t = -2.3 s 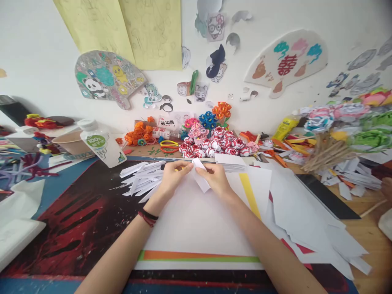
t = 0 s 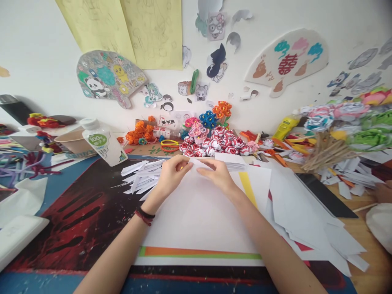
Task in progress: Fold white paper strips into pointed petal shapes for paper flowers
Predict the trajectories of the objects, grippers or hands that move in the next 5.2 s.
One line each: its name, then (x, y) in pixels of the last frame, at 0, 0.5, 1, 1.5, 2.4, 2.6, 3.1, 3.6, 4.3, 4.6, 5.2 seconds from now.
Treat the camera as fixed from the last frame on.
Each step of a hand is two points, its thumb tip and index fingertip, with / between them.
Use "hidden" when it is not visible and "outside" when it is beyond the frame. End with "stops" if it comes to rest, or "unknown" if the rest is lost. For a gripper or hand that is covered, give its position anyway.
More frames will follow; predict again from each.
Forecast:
small folded white paper petal: (201, 166) (204, 154) (203, 153) (199, 155) (202, 156) (203, 156) (201, 155) (204, 153) (203, 154) (204, 159) (196, 176)
left hand: (193, 163)/(192, 164) (195, 164)/(194, 167) (194, 169)/(196, 166) (189, 170)/(195, 172) (192, 165)/(191, 168) (193, 165)/(191, 169) (191, 163)/(191, 170) (197, 166)/(196, 178) (194, 163)/(191, 176) (195, 167)/(191, 179) (191, 164)/(190, 168)
right hand: (198, 169)/(197, 162) (199, 163)/(201, 168) (201, 163)/(201, 170) (198, 167)/(201, 175) (195, 170)/(192, 167) (195, 169)/(192, 168) (196, 168)/(194, 169) (199, 166)/(197, 168) (198, 167)/(197, 169) (202, 161)/(199, 164) (194, 169)/(191, 166)

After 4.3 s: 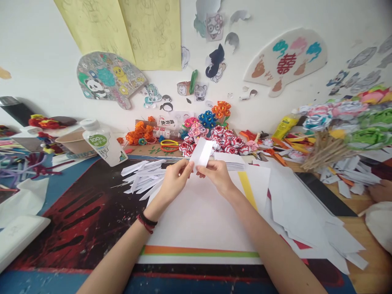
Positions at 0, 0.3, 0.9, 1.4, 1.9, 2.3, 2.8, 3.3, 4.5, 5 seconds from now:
small folded white paper petal: (202, 154) (203, 158) (195, 175) (197, 174) (197, 175) (197, 176) (198, 177) (198, 178) (200, 176) (199, 164)
left hand: (193, 163)/(190, 175) (194, 167)/(191, 178) (190, 163)/(189, 168) (191, 162)/(194, 163) (193, 164)/(193, 166) (194, 164)/(192, 167) (193, 165)/(191, 167) (193, 164)/(192, 166) (190, 166)/(186, 175) (191, 164)/(187, 164)
right hand: (197, 167)/(196, 168) (201, 161)/(199, 163) (193, 169)/(190, 166) (194, 168)/(192, 166) (194, 169)/(191, 166) (192, 170)/(190, 169) (193, 169)/(191, 170) (193, 171)/(193, 174) (195, 170)/(196, 174) (198, 167)/(198, 156)

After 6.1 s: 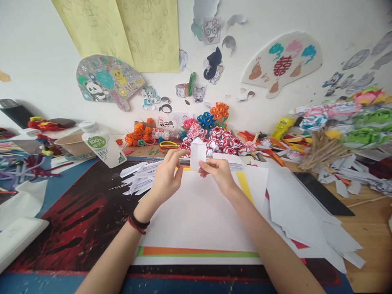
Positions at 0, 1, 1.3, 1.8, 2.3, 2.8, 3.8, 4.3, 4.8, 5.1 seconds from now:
small folded white paper petal: (198, 154) (195, 156) (195, 156) (194, 155) (194, 156) (195, 155) (196, 155) (196, 156) (199, 159) (185, 151)
left hand: (183, 165)/(190, 154) (189, 164)/(187, 170) (189, 163)/(187, 170) (189, 163)/(187, 170) (197, 170)/(195, 175) (200, 170)/(198, 174) (197, 170)/(195, 176) (195, 169)/(192, 176) (198, 172)/(194, 178) (187, 165)/(183, 172)
right hand: (199, 161)/(200, 170) (195, 166)/(196, 173) (196, 165)/(195, 173) (196, 163)/(196, 173) (196, 164)/(196, 171) (197, 165)/(198, 172) (197, 165)/(197, 170) (196, 170)/(193, 172) (199, 172)/(199, 175) (213, 159)/(212, 163)

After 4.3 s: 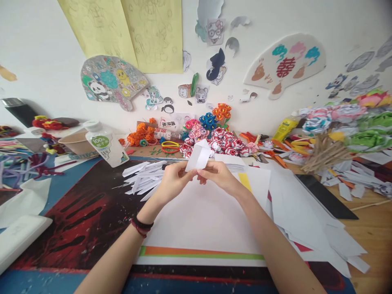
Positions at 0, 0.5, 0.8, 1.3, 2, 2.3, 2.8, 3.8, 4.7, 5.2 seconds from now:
small folded white paper petal: (199, 156) (202, 159) (188, 151) (202, 158) (203, 158) (200, 158) (199, 153) (203, 156) stops
left hand: (198, 170)/(194, 176) (201, 173)/(197, 179) (190, 165)/(186, 172) (202, 172)/(199, 178) (195, 174)/(199, 163) (190, 172)/(197, 174) (194, 166)/(190, 153) (194, 166)/(194, 170) (194, 166)/(192, 177) (197, 168)/(193, 179)
right hand: (199, 171)/(196, 173) (202, 173)/(201, 175) (216, 160)/(215, 164) (203, 171)/(203, 176) (203, 165)/(202, 170) (203, 166)/(203, 172) (200, 168)/(198, 169) (198, 168)/(196, 168) (198, 171)/(197, 173) (199, 169)/(200, 171)

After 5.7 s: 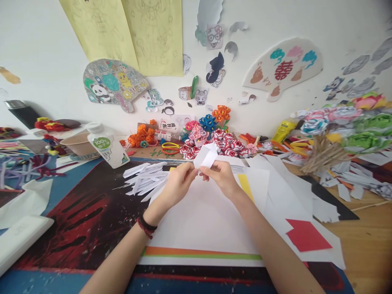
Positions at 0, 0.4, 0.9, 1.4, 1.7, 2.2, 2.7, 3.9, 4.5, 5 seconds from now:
small folded white paper petal: (206, 157) (208, 158) (197, 172) (197, 185) (196, 182) (198, 188) (199, 188) stops
left hand: (197, 170)/(194, 178) (195, 167)/(194, 173) (185, 174)/(182, 179) (188, 183)/(186, 185) (187, 185)/(189, 184) (191, 184)/(192, 182) (192, 184)/(192, 186) (189, 186)/(194, 187) (192, 192)/(194, 189) (192, 192)/(192, 191)
right hand: (200, 168)/(200, 171) (200, 167)/(201, 171) (208, 167)/(207, 169) (204, 183)/(207, 182) (205, 189)/(205, 185) (206, 188)/(205, 184) (207, 185)/(203, 183) (208, 184)/(205, 190) (205, 187)/(205, 190) (207, 188)/(205, 190)

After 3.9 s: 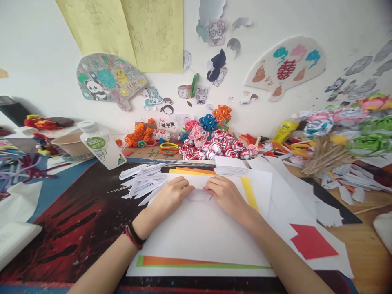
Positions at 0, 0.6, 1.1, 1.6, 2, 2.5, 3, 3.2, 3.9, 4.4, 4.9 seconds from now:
small folded white paper petal: (199, 194) (199, 195) (199, 195) (198, 194) (199, 195) (199, 193) (201, 195) (200, 198) (200, 204) (202, 200) (199, 187)
left hand: (189, 189)/(195, 191) (192, 195)/(195, 192) (192, 196)/(192, 194) (192, 197)/(192, 195) (185, 198)/(194, 195) (191, 190)/(193, 188) (194, 189)/(194, 190) (194, 191)/(194, 194) (201, 194)/(196, 200) (197, 192)/(194, 198) (189, 174)/(190, 172)
right hand: (209, 187)/(206, 194) (206, 190)/(206, 193) (208, 192)/(206, 193) (211, 194)/(207, 195) (211, 194)/(205, 194) (216, 190)/(203, 190) (205, 191)/(206, 193) (205, 191)/(206, 195) (203, 195)/(201, 197) (207, 193)/(207, 195) (207, 189)/(207, 191)

